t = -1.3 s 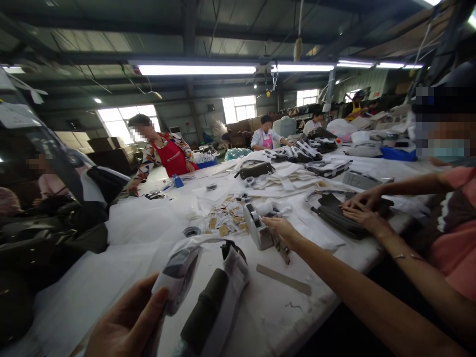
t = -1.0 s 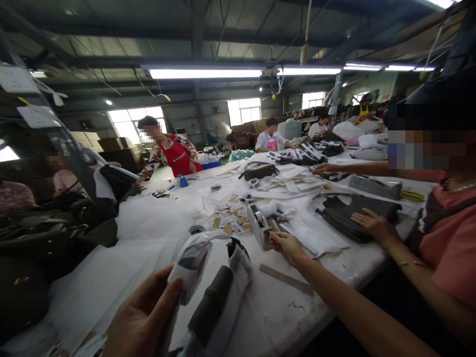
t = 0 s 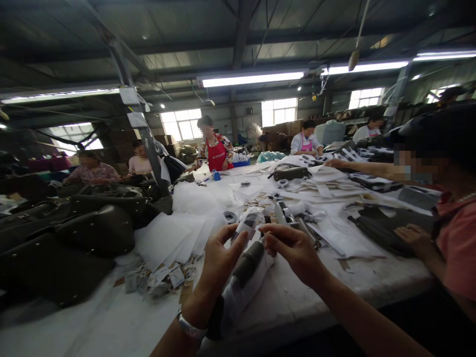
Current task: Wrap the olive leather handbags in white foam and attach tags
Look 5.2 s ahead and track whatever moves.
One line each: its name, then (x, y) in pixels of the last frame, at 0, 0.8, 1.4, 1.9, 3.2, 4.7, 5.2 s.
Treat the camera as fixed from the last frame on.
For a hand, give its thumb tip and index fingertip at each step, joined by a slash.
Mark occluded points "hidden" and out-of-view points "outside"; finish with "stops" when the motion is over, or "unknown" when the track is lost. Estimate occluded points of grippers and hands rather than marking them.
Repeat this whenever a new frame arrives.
olive leather handbag with foam wrapping: (244, 270) (242, 275) (247, 266) (253, 265) (240, 272) stops
paper hang tag with string: hidden hidden hidden hidden hidden (241, 244) (269, 271)
piece of clear tape: (254, 231) (244, 233) (247, 236) (249, 238) hidden hidden hidden
left hand: (246, 232)/(245, 226) (250, 237)/(246, 237) (254, 241)/(246, 237) (256, 243)/(250, 241) (204, 242)/(207, 240) (227, 197)/(225, 198) (234, 222)/(233, 224)
right hand: (266, 238)/(260, 224) (253, 241)/(253, 213) (262, 245)/(259, 216) (262, 247)/(264, 215) (270, 240)/(279, 213) (244, 233)/(232, 230) (266, 237)/(259, 239)

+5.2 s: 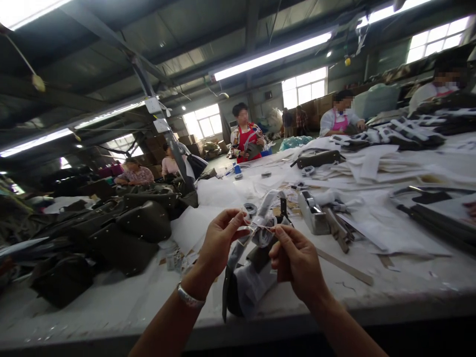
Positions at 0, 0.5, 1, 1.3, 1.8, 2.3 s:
olive leather handbag with foam wrapping: (257, 266) (257, 266) (243, 255) (248, 249) stops
paper hang tag with string: (281, 262) (272, 283) (254, 267) (252, 271) (252, 273) (228, 260)
left hand: (244, 214)/(245, 216) (237, 242)/(238, 241) (248, 257)/(247, 258) (234, 248)/(235, 254) (221, 256)/(224, 247) (234, 259)/(237, 251)
right hand: (278, 229)/(273, 231) (253, 252)/(252, 258) (247, 250)/(246, 254) (245, 264)/(246, 261) (250, 271)/(249, 273) (235, 260)/(230, 235)

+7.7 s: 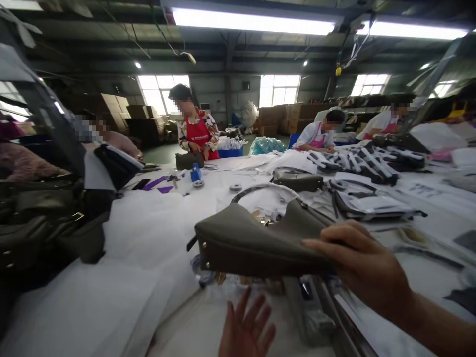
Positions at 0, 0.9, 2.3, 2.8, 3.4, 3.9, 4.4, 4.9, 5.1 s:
olive leather handbag with gold clasp: (268, 243) outside outside outside outside outside outside outside outside
white foam sheet: hidden hidden hidden (107, 329) outside outside outside outside outside

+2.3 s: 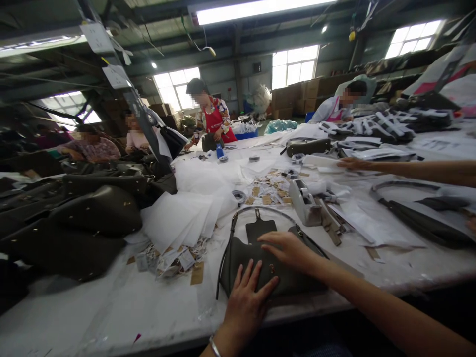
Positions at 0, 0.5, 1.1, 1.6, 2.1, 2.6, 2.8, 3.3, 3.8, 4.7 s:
white foam sheet: hidden (196, 211) (243, 205) (261, 255) (266, 259) (271, 255) (269, 261) stops
left hand: (265, 297)/(276, 279) (268, 298)/(276, 279) (262, 294)/(275, 278) (267, 297)/(275, 279) (264, 296)/(273, 278) (265, 299)/(274, 283) (264, 301)/(272, 284) (282, 296)/(287, 286) (267, 275)/(267, 256) (269, 280)/(271, 260)
right hand: (263, 245)/(256, 241) (210, 215)/(212, 216) (278, 213)/(273, 214) (282, 281)/(264, 250) (289, 284)/(270, 275) (278, 276)/(269, 266) (277, 281)/(261, 264) (278, 283)/(262, 265) (282, 279)/(270, 264) (282, 279)/(269, 266)

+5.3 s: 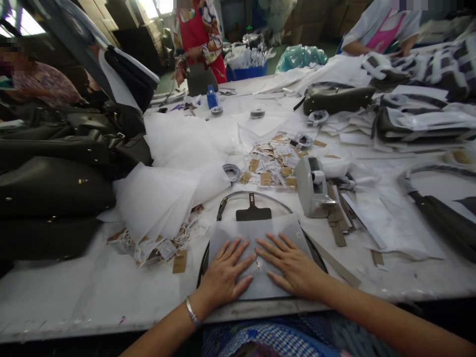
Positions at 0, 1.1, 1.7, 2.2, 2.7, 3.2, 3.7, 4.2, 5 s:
olive leather handbag with gold clasp: (258, 260) (258, 260) (257, 250) (256, 252) (255, 246) (258, 253) (260, 261) (258, 269) (256, 266)
white foam sheet: (258, 256) (257, 248) (256, 240) (255, 246) (254, 241) (258, 250) (262, 265) (260, 270) (260, 270)
left hand: (249, 278)/(256, 256) (233, 257)/(246, 247) (247, 242)/(241, 236) (246, 239)/(238, 241) (244, 235)/(239, 238) (251, 250)/(255, 241) (257, 285)/(260, 255) (257, 292)/(259, 259) (256, 294)/(261, 263)
right hand: (270, 275)/(255, 252) (272, 260)/(262, 243) (270, 239)/(271, 235) (270, 237)/(276, 243) (265, 229)/(274, 236) (267, 238)/(275, 238) (269, 244)/(270, 239) (270, 284)/(259, 265) (256, 221)/(250, 209)

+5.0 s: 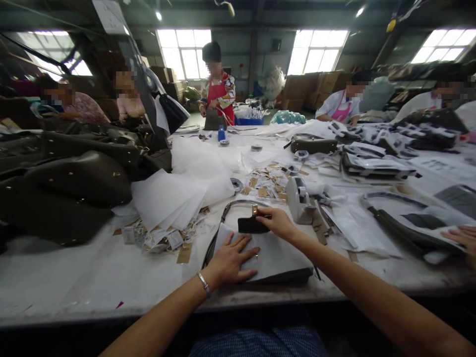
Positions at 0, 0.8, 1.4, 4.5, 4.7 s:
narrow white foam strip: hidden hidden hidden (334, 150) (305, 181)
left hand: (256, 275)/(261, 251) (251, 278)/(263, 271) (250, 285)/(262, 279) unknown
right hand: (258, 217)/(253, 208) (264, 260)/(255, 255) (260, 257)/(260, 264) (347, 144)/(342, 136) (306, 164)/(293, 154)

